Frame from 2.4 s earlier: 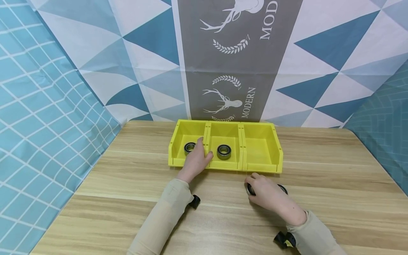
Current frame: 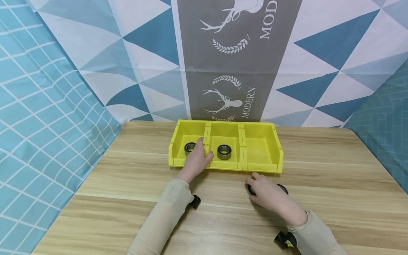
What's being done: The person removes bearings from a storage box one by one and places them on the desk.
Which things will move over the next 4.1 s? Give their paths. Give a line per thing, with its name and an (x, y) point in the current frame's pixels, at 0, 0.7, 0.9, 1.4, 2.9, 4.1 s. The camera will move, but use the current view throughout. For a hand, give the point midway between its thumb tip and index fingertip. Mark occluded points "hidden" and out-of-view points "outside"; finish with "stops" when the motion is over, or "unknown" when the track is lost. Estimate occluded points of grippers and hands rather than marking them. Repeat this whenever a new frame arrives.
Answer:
right hand: (245, 193) (245, 192) (245, 193) (246, 193) (245, 193) (234, 168)

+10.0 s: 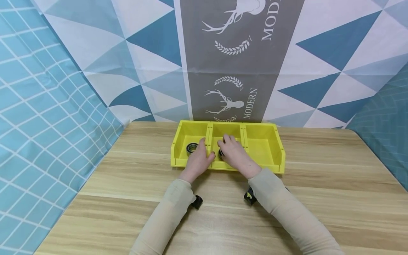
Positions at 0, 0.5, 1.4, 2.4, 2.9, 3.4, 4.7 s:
black and silver ball bearing: (222, 151) (224, 151) (225, 156) (228, 164) (229, 168) (231, 171) (232, 176)
right hand: (218, 151) (218, 151) (218, 156) (221, 164) (222, 170) (224, 173) (226, 180)

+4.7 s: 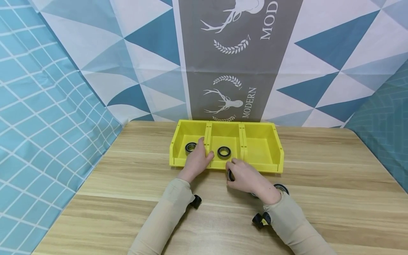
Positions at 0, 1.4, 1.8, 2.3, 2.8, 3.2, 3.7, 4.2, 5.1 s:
black and silver ball bearing: (231, 176) (231, 180) (231, 182) (231, 184) stops
right hand: (225, 179) (225, 185) (225, 187) (225, 189) stops

